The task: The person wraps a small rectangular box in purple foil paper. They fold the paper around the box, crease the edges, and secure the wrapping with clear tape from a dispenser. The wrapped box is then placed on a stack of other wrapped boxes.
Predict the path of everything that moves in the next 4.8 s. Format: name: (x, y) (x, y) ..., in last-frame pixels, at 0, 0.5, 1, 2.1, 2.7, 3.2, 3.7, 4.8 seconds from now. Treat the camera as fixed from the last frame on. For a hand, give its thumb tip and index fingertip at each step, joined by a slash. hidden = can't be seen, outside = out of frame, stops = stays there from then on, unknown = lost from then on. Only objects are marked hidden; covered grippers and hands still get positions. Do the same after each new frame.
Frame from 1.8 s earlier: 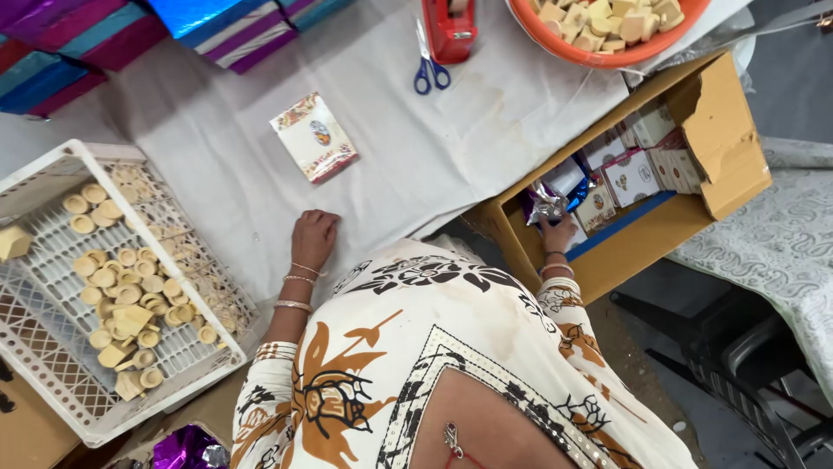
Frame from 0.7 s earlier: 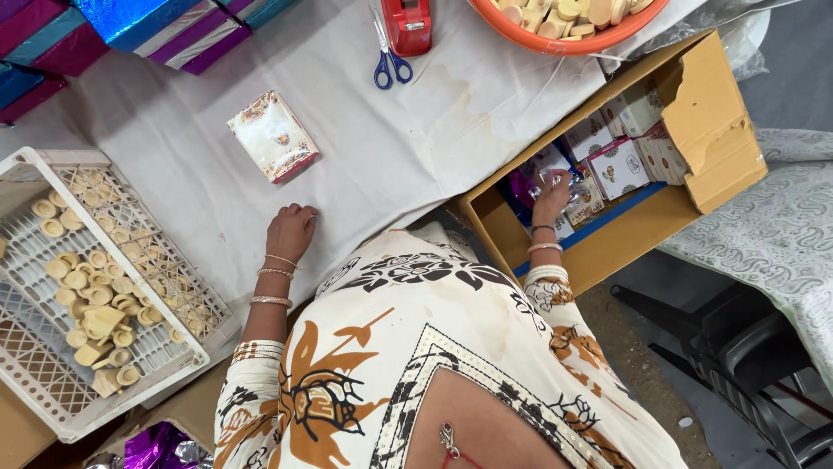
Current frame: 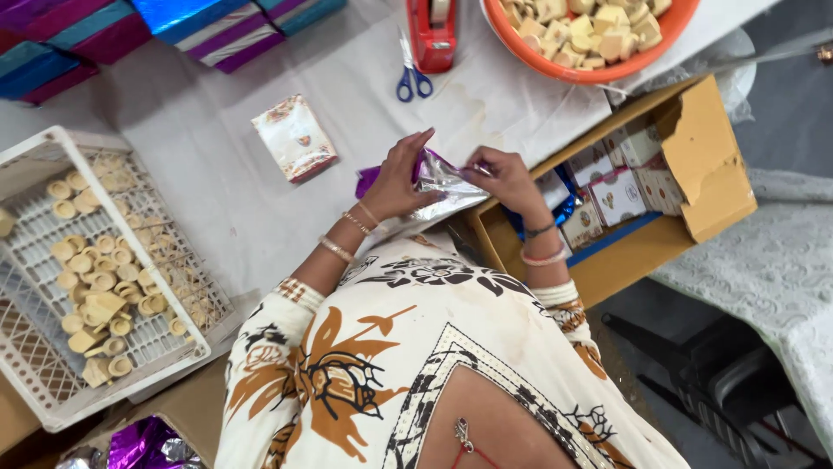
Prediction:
small white printed box: (294, 138) (294, 138) (294, 138) (294, 138) (294, 138) (321, 146) (320, 128) (256, 117)
purple and silver foil sheet: (427, 186) (327, 153) (295, 116) (304, 148) (295, 158) (292, 143) (283, 162) (280, 167)
left hand: (442, 196)/(431, 131) (277, 152)/(271, 144) (219, 139)/(202, 132) (343, 152)/(308, 111) (323, 136)/(307, 109) (311, 134)/(299, 111) (349, 170)/(316, 118) (371, 155)/(359, 121)
right hand: (462, 170)/(468, 166) (411, 119)/(406, 96) (378, 58)/(373, 53) (374, 141)/(374, 135) (374, 150)/(364, 133) (382, 122)/(373, 127) (343, 134)/(347, 118) (318, 119)/(308, 87)

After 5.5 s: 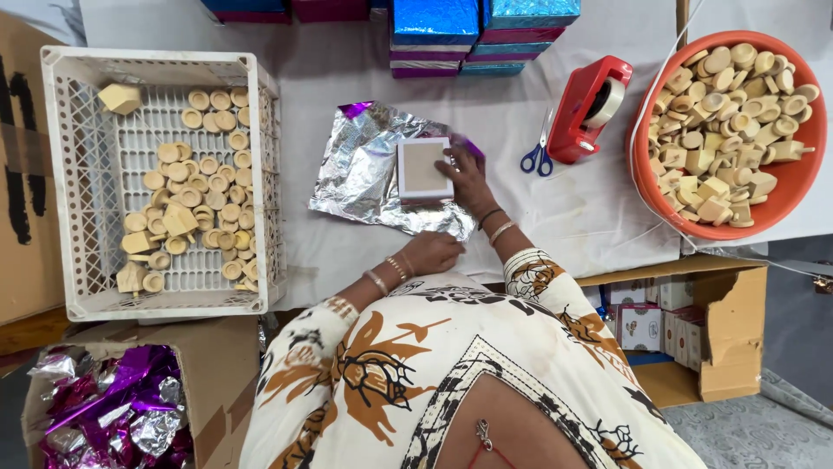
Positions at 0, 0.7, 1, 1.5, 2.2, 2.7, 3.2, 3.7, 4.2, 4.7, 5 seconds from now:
purple and silver foil sheet: (387, 169) (380, 162) (394, 169) (402, 167) (407, 169) (408, 169) (409, 168) (400, 169) stops
left hand: (450, 260)/(466, 252) (429, 206)/(417, 159) (438, 215)/(449, 175) (444, 204)/(465, 173) (417, 205)/(439, 173) (421, 204)/(431, 155) (423, 206)/(430, 155) (427, 208)/(428, 151) (429, 206)/(426, 147) (419, 207)/(427, 155) (423, 208)/(427, 155)
right hand: (443, 182)/(437, 163) (457, 208)/(482, 179) (480, 192)/(485, 181) (491, 159)/(490, 154) (490, 161)/(485, 144) (477, 201)/(483, 168) (486, 197)/(488, 170) (470, 212)/(461, 173) (446, 209)/(426, 190) (452, 214)/(447, 195) (444, 223)/(457, 223)

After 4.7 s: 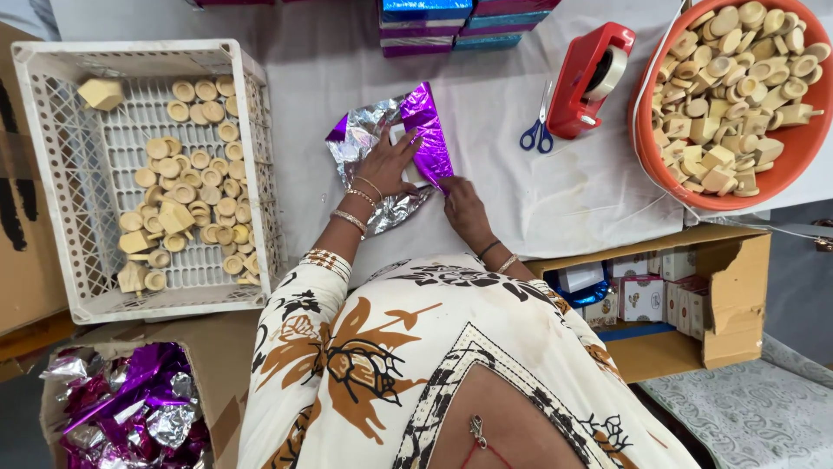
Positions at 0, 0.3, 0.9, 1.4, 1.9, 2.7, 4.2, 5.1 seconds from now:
left hand: (414, 192)/(419, 137) (418, 193)/(420, 137) (418, 192)/(422, 139) (421, 193)/(422, 139) (422, 196)/(423, 140) (420, 194)/(416, 128) (420, 178)/(420, 140) (427, 180)/(412, 131)
right hand: (448, 199)/(442, 180) (441, 207)/(454, 207) (442, 202)/(436, 193) (444, 208)/(425, 189) (454, 214)/(448, 203) (452, 167)/(448, 149) (427, 174)/(426, 139) (433, 196)/(428, 168)

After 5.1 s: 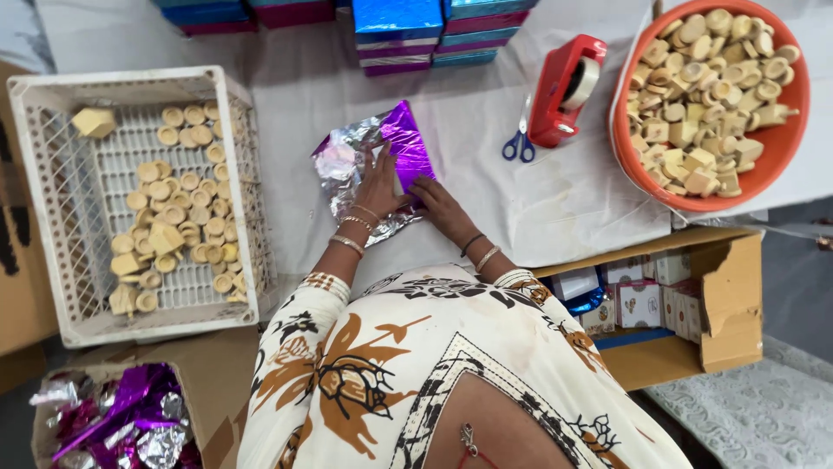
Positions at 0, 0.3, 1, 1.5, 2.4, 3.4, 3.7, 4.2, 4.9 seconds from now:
piece of clear tape: hidden hidden hidden hidden (568, 132) (405, 179) (405, 179) (402, 177) hidden
right hand: (417, 213)/(410, 186) (519, 170)/(523, 160) (572, 123)/(571, 123) (570, 128)/(572, 128) (570, 135)/(571, 137) (408, 179)/(409, 177) (407, 180)/(408, 178) (401, 178)/(405, 178) (403, 174)/(414, 165)

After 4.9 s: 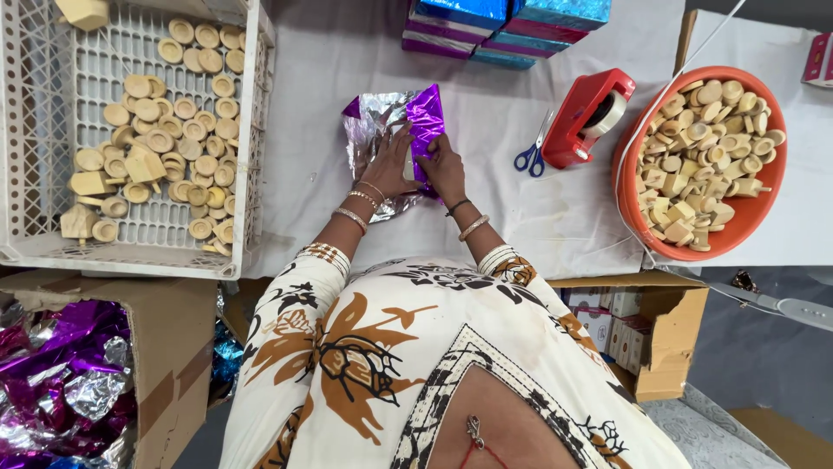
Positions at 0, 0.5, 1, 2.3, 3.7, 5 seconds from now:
left hand: (425, 188)/(412, 132) (420, 184)/(412, 137) (405, 155)/(412, 142) (414, 147)/(408, 137) (408, 156)/(390, 136) (409, 166)/(409, 130)
right hand: (419, 156)/(432, 149) (423, 158)/(423, 145) (422, 156)/(425, 143) (422, 155)/(427, 140) (420, 160)/(427, 139) (425, 199)/(429, 179)

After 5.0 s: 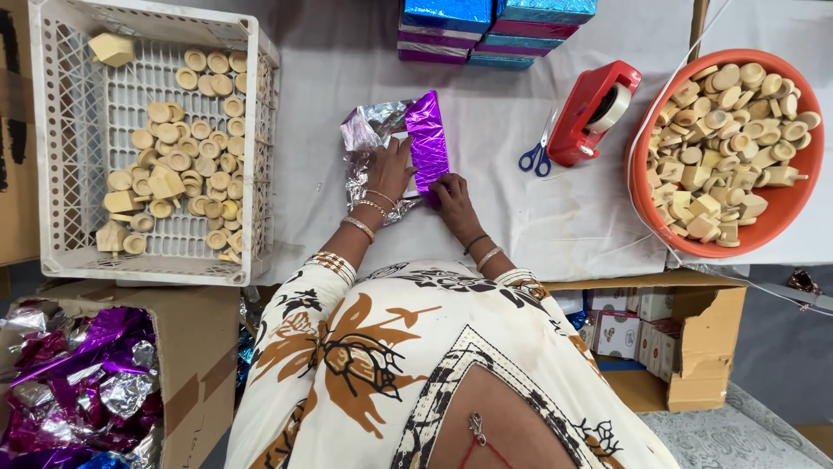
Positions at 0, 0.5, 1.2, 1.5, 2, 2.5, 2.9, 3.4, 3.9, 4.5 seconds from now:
purple and silver foil sheet: (397, 152) (392, 153) (391, 156) (397, 153) (415, 149) stops
left hand: (413, 171)/(410, 137) (413, 170)/(412, 137) (364, 179)/(336, 165) (387, 174)/(384, 161) (425, 171)/(415, 136) (433, 174)/(420, 129) (432, 172)/(419, 124) (432, 170)/(418, 123) (419, 208)/(404, 171) (406, 217)/(414, 208)
right hand: (430, 204)/(432, 184) (424, 180)/(418, 142) (422, 185)/(416, 139) (422, 185)/(416, 140) (431, 181)/(427, 134) (429, 172)/(427, 125) (439, 160)/(437, 134) (434, 156)/(430, 142) stops

